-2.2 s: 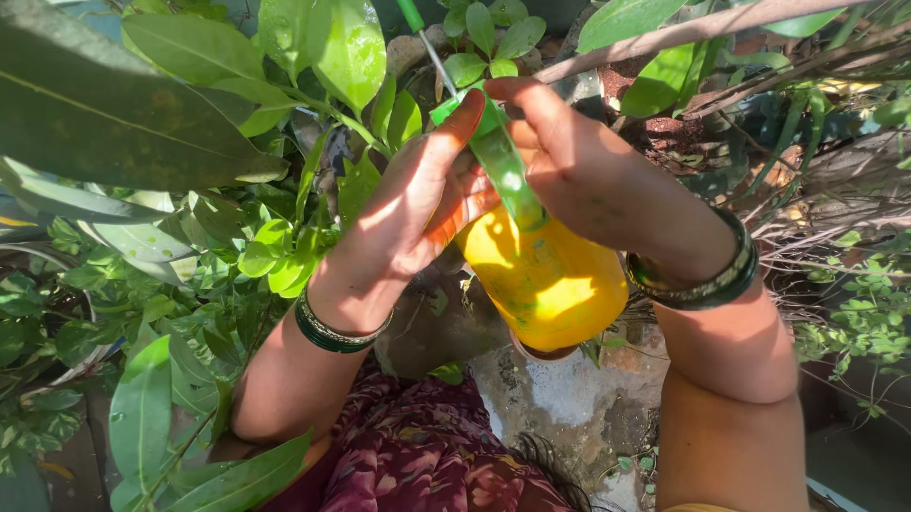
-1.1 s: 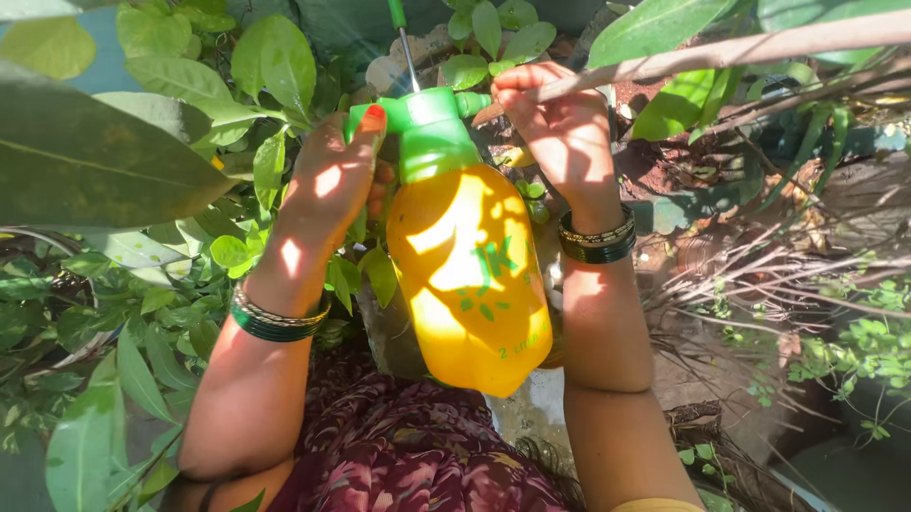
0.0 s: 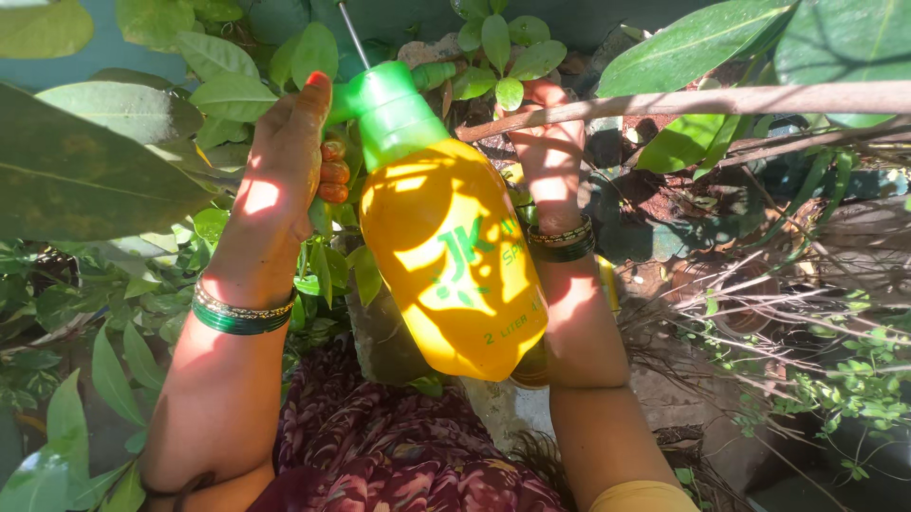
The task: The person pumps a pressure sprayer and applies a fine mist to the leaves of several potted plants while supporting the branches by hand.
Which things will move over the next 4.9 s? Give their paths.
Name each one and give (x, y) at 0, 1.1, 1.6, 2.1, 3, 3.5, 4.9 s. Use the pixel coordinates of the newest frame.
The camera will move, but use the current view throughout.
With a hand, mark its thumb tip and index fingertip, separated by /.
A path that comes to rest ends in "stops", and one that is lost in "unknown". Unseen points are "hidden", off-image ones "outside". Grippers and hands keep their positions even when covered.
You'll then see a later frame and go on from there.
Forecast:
left hand: (316, 79)/(328, 104) (350, 91)/(333, 93) (350, 88)/(344, 101) (364, 97)/(359, 105) (351, 96)/(351, 105) (351, 98)/(349, 108) (346, 93)/(350, 90)
right hand: (515, 103)/(520, 81) (518, 90)/(522, 86) (519, 83)/(525, 78) (506, 89)/(510, 86) (494, 80)/(498, 50) (512, 61)/(493, 18) (503, 83)/(492, 49)

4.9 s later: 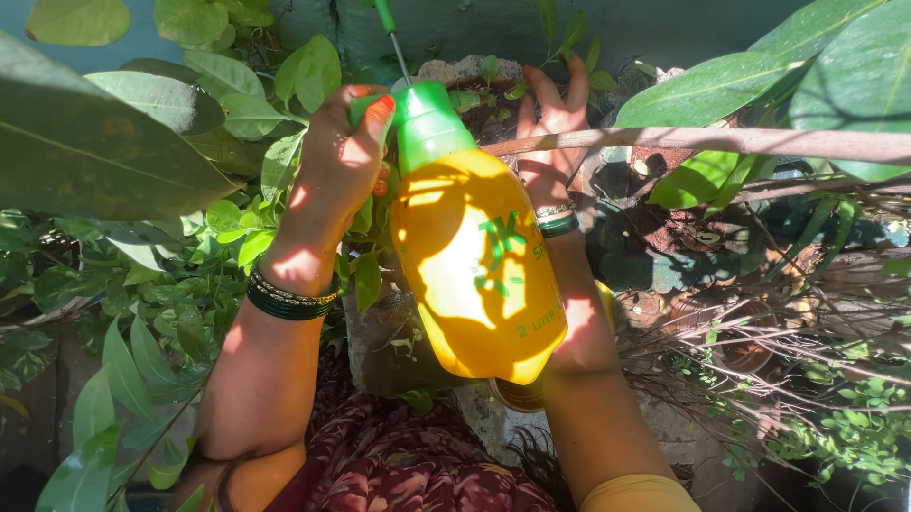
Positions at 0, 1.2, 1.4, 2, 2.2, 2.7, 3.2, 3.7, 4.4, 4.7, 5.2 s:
yellow pressure sprayer with green top: (467, 235) (467, 229) (469, 228) (471, 229) (469, 228) (475, 242) (473, 248) (486, 263) (470, 266) (461, 267) (468, 272)
left hand: (387, 105)/(389, 102) (390, 98)/(383, 99) (387, 98)/(384, 99) (391, 100)/(391, 97) (390, 98)/(390, 96) (411, 105)/(404, 96) (418, 119)/(409, 105) (459, 117)/(442, 96) (454, 118)/(458, 101) (449, 119)/(454, 100) (446, 128)/(447, 110)
right hand: (533, 108)/(526, 75) (522, 101)/(580, 69) (524, 101)/(581, 61) (536, 101)/(605, 70) (536, 106)/(595, 79) (515, 118)/(520, 102) (526, 112)/(535, 99) (536, 115)/(534, 106) (531, 107)/(527, 103) (534, 111)/(530, 106) (530, 107)/(530, 92)

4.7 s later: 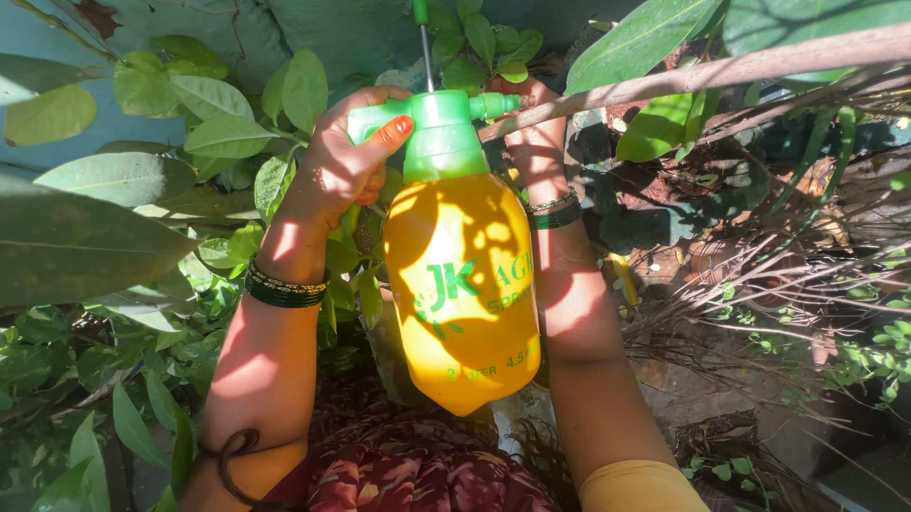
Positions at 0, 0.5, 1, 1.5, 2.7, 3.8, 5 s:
yellow pressure sprayer with green top: (455, 259) (461, 261) (463, 246) (467, 243) (479, 238) (547, 276) (546, 333)
left hand: (406, 126)/(408, 107) (404, 134)/(402, 117) (372, 139)/(372, 119) (373, 139)/(371, 115) (393, 158)/(369, 112) (419, 165)/(411, 140) (442, 272)/(426, 260)
right hand: (496, 98)/(492, 94) (494, 95)/(490, 81) (490, 99)/(498, 76) (492, 93)/(509, 66) (507, 203)/(514, 152) (512, 199)/(509, 166) (510, 255)/(506, 227)

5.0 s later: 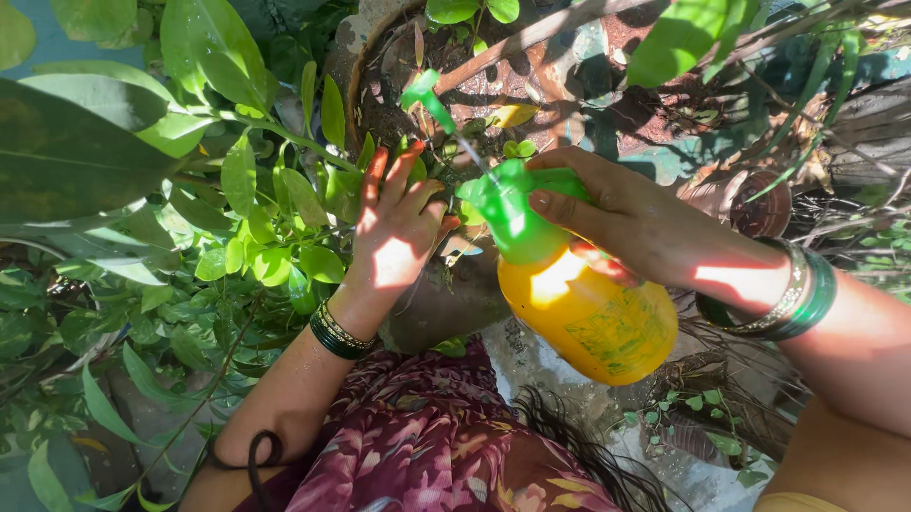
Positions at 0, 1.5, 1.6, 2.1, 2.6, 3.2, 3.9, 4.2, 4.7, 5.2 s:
yellow pressure sprayer with green top: (569, 284) (476, 295) (475, 289) (457, 283) (452, 285) (442, 283) (455, 284) (462, 285) (468, 286) (479, 261)
left hand: (452, 226)/(435, 213) (433, 193)/(425, 191) (434, 191)/(425, 191) (433, 203)/(427, 199) (434, 206)/(428, 201) (439, 206)/(432, 199) stops
right hand: (535, 201)/(527, 173) (530, 302)/(524, 262) (533, 306)/(531, 262) (517, 304)/(525, 258) (503, 308)/(513, 265) (482, 308)/(497, 267) (495, 308)/(509, 267) (494, 303)/(512, 264) (491, 271)/(515, 250) (520, 162)/(509, 159)

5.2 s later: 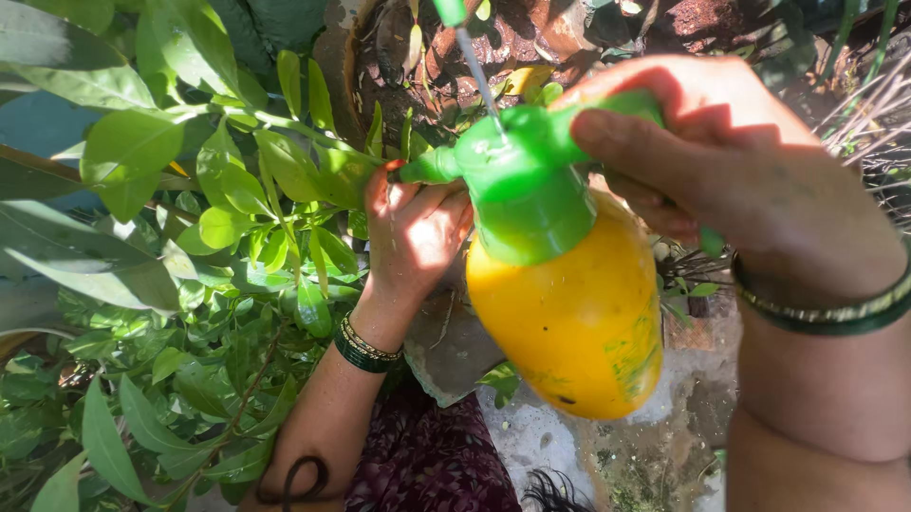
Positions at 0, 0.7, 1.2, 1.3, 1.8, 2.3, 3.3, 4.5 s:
yellow pressure sprayer with green top: (552, 270) (552, 132) (565, 113) (563, 111) (566, 110) (573, 117) (553, 114) (572, 106)
right hand: (611, 112)/(582, 116) (475, 44)/(473, 49) (472, 28)/(474, 35) (473, 24)/(477, 32) (471, 22)/(476, 30) (464, 27)/(474, 30) (457, 27)/(477, 27) (486, 12)/(513, 15)

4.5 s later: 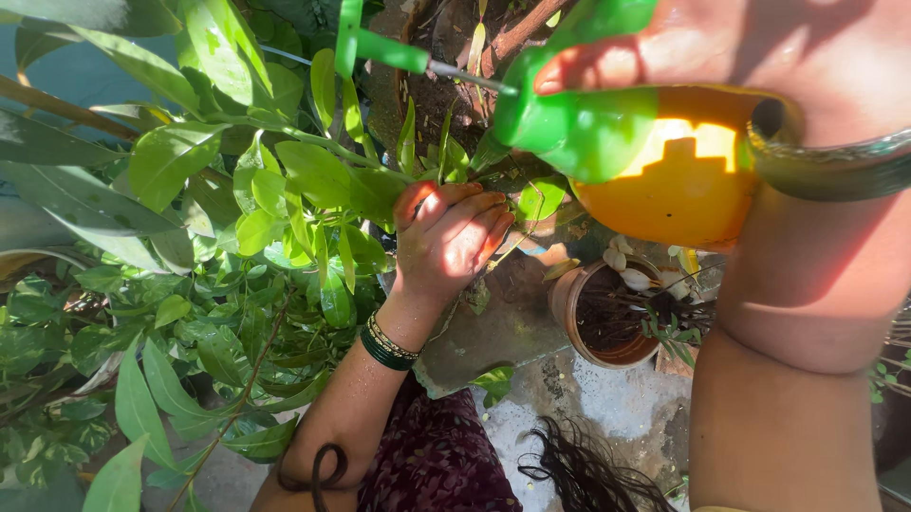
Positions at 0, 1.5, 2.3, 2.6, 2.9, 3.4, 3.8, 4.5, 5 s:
yellow pressure sprayer with green top: (652, 156) (637, 156) (633, 135) (641, 132) (634, 141) (644, 145) (628, 163) (634, 158) (636, 151)
left hand: (507, 215)/(500, 210) (501, 212)/(498, 209) (492, 211)/(489, 205) (495, 213)/(490, 206) (494, 211)/(489, 208) (492, 211)/(482, 207) stops
right hand: (583, 40)/(605, 43) (541, 36)/(595, 30) outside/(532, 15) outside/(563, 2) outside outside/(556, 11) outside/(566, 28) outside/(572, 17) outside/(574, 9)

